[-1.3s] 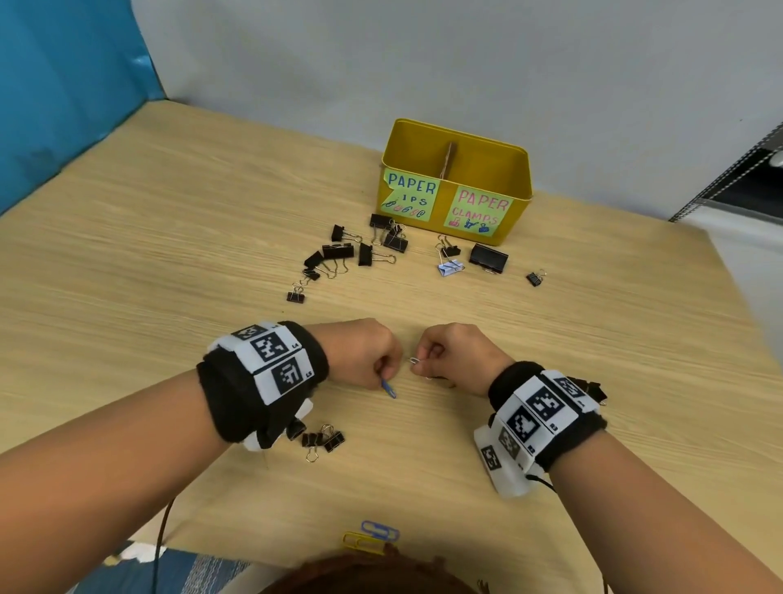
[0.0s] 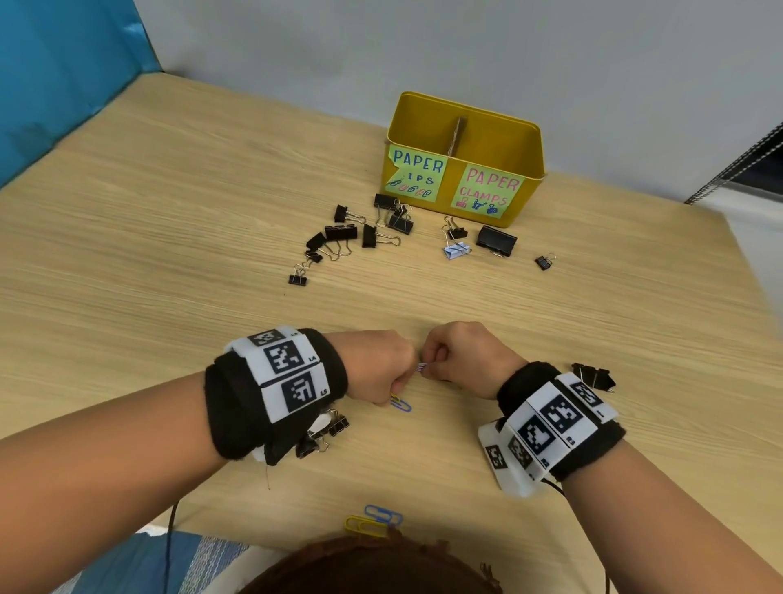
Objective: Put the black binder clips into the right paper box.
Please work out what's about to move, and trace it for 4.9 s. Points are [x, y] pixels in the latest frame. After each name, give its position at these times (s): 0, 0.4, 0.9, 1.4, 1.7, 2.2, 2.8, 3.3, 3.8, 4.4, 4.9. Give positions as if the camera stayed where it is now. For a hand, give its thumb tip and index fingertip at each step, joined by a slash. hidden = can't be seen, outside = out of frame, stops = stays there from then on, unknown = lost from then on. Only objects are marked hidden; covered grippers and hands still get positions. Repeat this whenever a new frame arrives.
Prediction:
blue paper clip: [400, 403] [423, 223] [399, 140] hidden hidden hidden hidden hidden hidden hidden hidden
pale paper clip: [421, 366] [452, 216] hidden hidden hidden hidden hidden hidden hidden hidden hidden
black binder clip: [341, 214] [341, 214] [341, 214] [328, 236] [319, 249] [322, 255] [399, 166] hidden hidden hidden hidden
black binder clip: [341, 233] [341, 233] [341, 233] [335, 238] [347, 255] [343, 262] [485, 108] hidden hidden hidden hidden
black binder clip: [384, 202] [384, 202] [384, 202] [384, 202] [384, 202] [384, 202] [384, 202] [385, 216] [387, 226] [422, 235] [424, 253]
black binder clip: [400, 224] [400, 224] [400, 224] [400, 224] [400, 224] [400, 224] [400, 224] [400, 224] [414, 227] [450, 229] [458, 227]
left hand: [396, 392]/[401, 388] [407, 222]/[415, 221] [392, 135]/[384, 102] [317, 266]/[340, 221] [312, 261]/[327, 230] [316, 262]/[330, 244] [394, 178]/[407, 157] [489, 145]/[506, 111] [389, 238]/[404, 213] [413, 243]/[432, 211] [422, 251]/[427, 238]
right hand: [423, 366]/[422, 361] [454, 229]/[458, 222] [408, 115]/[402, 103] [356, 256]/[334, 216] [366, 256]/[356, 243] [347, 270]/[348, 249] [469, 128]/[476, 113] [531, 126]/[519, 111] [400, 248]/[402, 205] [426, 259]/[439, 230] [448, 247]/[443, 237]

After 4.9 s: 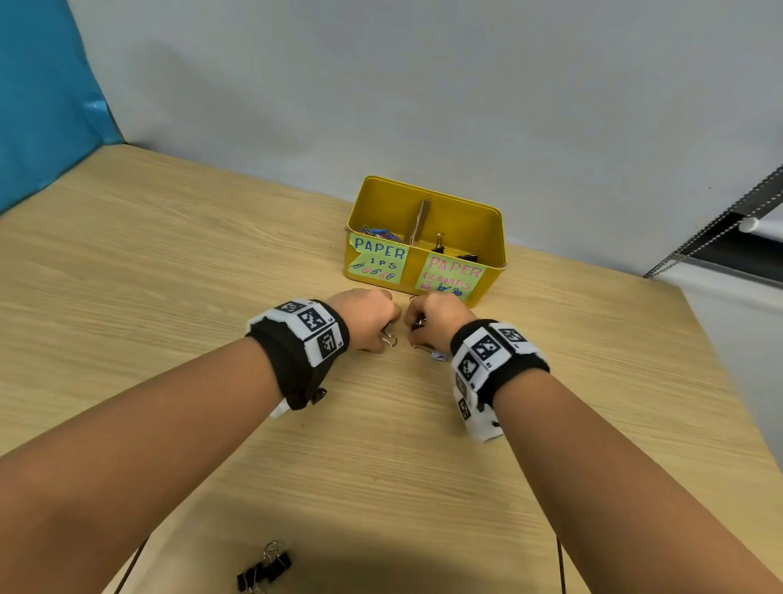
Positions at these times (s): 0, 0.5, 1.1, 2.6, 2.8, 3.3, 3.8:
black binder clip: [388, 338] [375, 327] hidden hidden hidden hidden hidden
bunch of small black binder clips: [264, 571] [264, 571] [264, 571] [264, 571] [264, 571] [264, 571] outside
wide black binder clip: [561, 486] [561, 486] [561, 486] [564, 496] [546, 500] [500, 512] [494, 504]
left hand: [385, 339]/[391, 321] [374, 334]/[377, 317] [470, 246]/[474, 212] [319, 548]/[339, 472] outside/[297, 512] [306, 521]/[317, 539] [264, 572]/[287, 563]
right hand: [412, 332]/[407, 320] [408, 347]/[398, 334] [511, 247]/[509, 239] [530, 492]/[539, 451] [537, 507]/[535, 470] [492, 477]/[485, 483] [482, 477]/[475, 479]

